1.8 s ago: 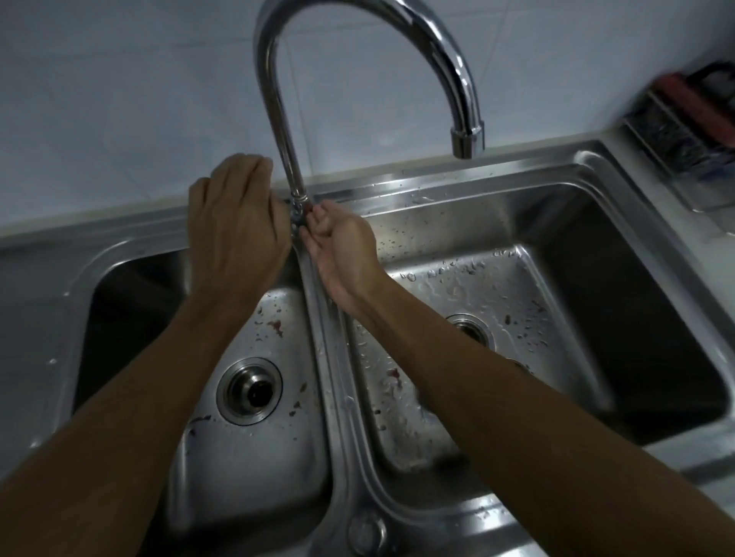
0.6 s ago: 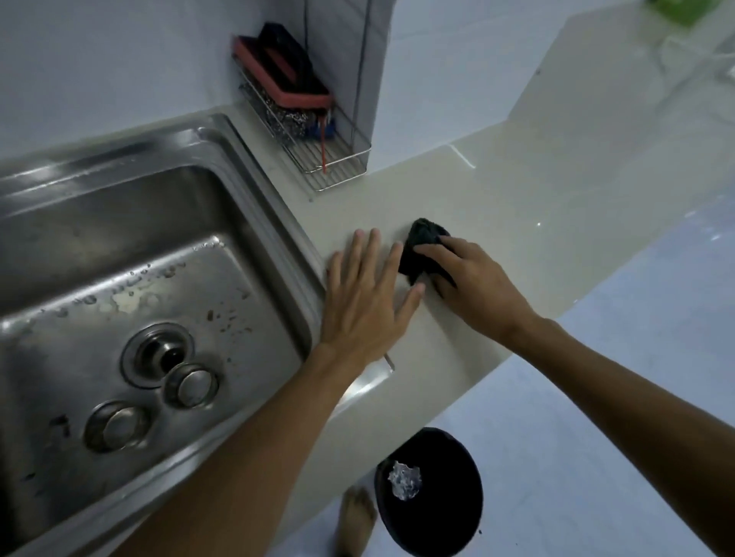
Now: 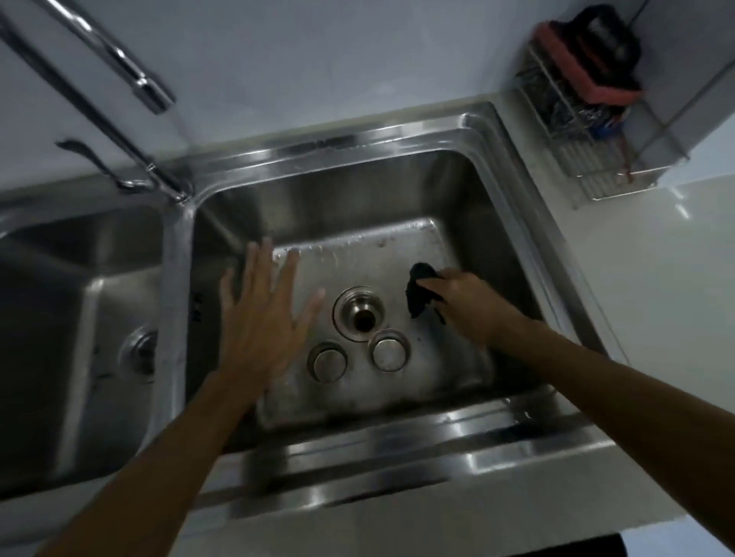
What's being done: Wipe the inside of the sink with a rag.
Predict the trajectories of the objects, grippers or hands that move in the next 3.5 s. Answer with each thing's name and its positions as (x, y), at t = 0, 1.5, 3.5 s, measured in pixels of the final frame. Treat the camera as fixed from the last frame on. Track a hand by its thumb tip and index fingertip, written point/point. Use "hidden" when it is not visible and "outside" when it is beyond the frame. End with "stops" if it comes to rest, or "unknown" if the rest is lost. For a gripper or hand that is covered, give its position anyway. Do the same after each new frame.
black rag: (423, 291) (252, 377) (418, 354)
left hand: (319, 288)/(291, 249) (224, 261)/(190, 236) (212, 266)/(192, 239)
right hand: (437, 302)/(419, 277) (281, 404)/(265, 391) (450, 366)/(412, 352)

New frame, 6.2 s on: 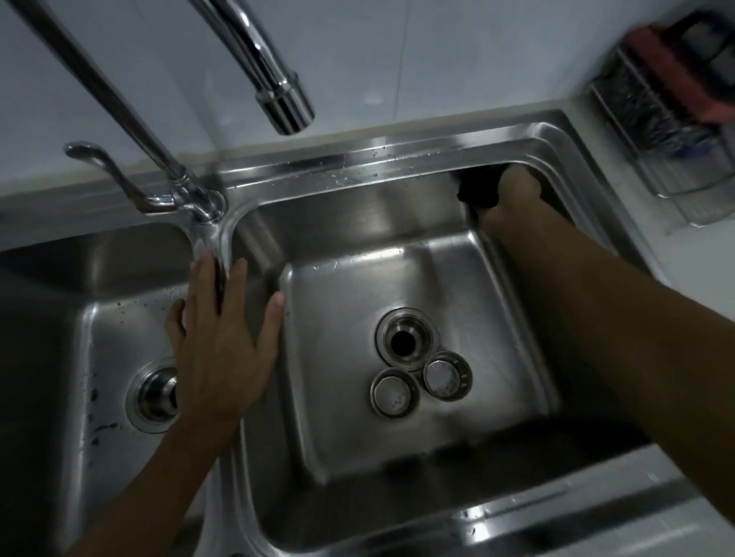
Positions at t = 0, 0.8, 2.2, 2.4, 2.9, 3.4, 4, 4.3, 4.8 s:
black rag: (482, 187) (519, 355) (650, 443) (688, 430) (578, 413) (502, 339) (460, 463) (292, 507) (303, 277)
left hand: (274, 299)/(235, 265) (290, 311)/(242, 273) (516, 458)/(461, 382) (627, 446)/(560, 368) (414, 465)/(357, 392) (410, 462)/(357, 396) (393, 476)/(342, 399) (252, 487)/(227, 420) (238, 388)/(217, 330)
right hand: (490, 183)/(474, 176) (530, 377)/(520, 353) (695, 509)/(644, 451) outside/(678, 448) (570, 415)/(558, 402) (513, 362)/(493, 337) (474, 477)/(466, 476) (298, 524)/(291, 504) (304, 295)/(302, 273)

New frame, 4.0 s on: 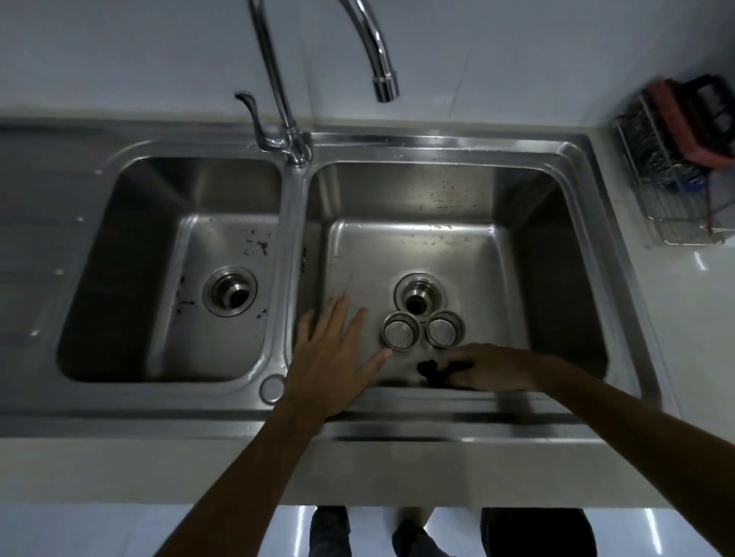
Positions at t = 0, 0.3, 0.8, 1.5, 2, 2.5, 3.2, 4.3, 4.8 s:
black rag: (436, 371) (314, 362) (347, 229) (325, 347) (193, 364) (167, 284) (257, 248) (259, 307) (169, 333)
left hand: (388, 348)/(363, 305) (295, 334)/(284, 294) (296, 274)/(288, 238) (280, 300)/(279, 263) (143, 320)/(124, 276) (100, 221)/(56, 191) (103, 220)/(64, 193) (95, 219)/(58, 191) (101, 222)/(59, 195)
right hand: (444, 381)/(438, 381) (317, 370)/(312, 363) (346, 243)/(347, 226) (313, 332)/(308, 326) (183, 371)/(180, 364) (167, 307)/(177, 282) (251, 279)/(264, 264) (264, 325)/(265, 289) (179, 342)/(178, 315)

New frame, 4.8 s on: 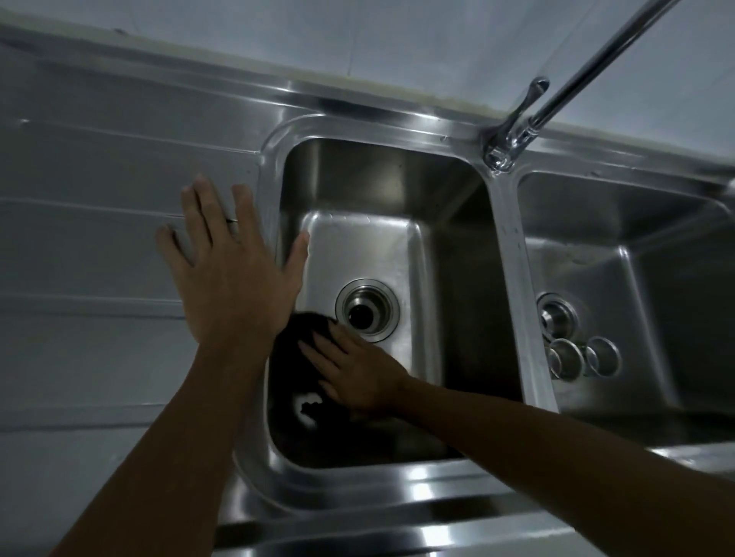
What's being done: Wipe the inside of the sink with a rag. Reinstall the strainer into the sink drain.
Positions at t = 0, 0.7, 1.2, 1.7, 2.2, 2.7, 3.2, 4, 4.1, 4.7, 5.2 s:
black rag: (305, 365) (401, 243) (301, 357) (391, 244) (372, 380) (299, 406) (383, 423) outside outside outside outside
left hand: (302, 231)/(229, 184) (305, 232)/(231, 182) (305, 234)/(232, 185) (309, 235)/(234, 185) (313, 253)/(241, 199) (305, 387)/(247, 319) (416, 431)/(367, 380) outside outside outside (624, 383)/(605, 316)
right hand: (322, 378)/(311, 341) (393, 270)/(401, 256) (323, 374)/(307, 338) (390, 270)/(397, 236) (357, 411)/(375, 420) (298, 437)/(288, 423) (407, 469)/(389, 451) outside outside outside (642, 360)/(627, 321)

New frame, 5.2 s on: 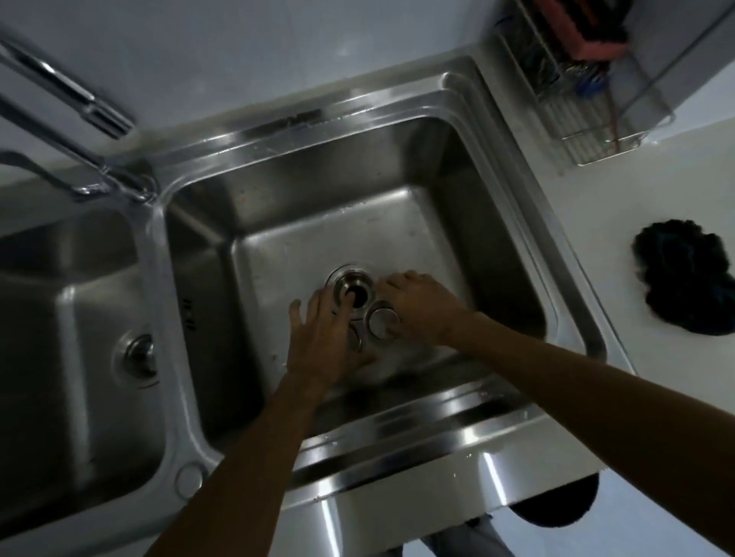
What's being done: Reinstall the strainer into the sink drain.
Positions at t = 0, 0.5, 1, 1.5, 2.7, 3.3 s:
round metal sink strainer: (384, 322) (364, 299) (351, 294) (353, 288) (353, 288) hidden
round metal sink strainer: (350, 336) (350, 336) (350, 336) (331, 348) (91, 357) (138, 359)
left hand: (376, 350)/(350, 286) (372, 309)/(352, 274) (356, 306)/(328, 276) (320, 360)/(307, 330) (110, 385)/(56, 330) (141, 378)/(121, 337)
right hand: (388, 320)/(375, 283) (373, 315)/(373, 276) (360, 315)/(351, 267) (343, 371)/(321, 320) (89, 399)/(66, 323) (120, 396)/(126, 338)

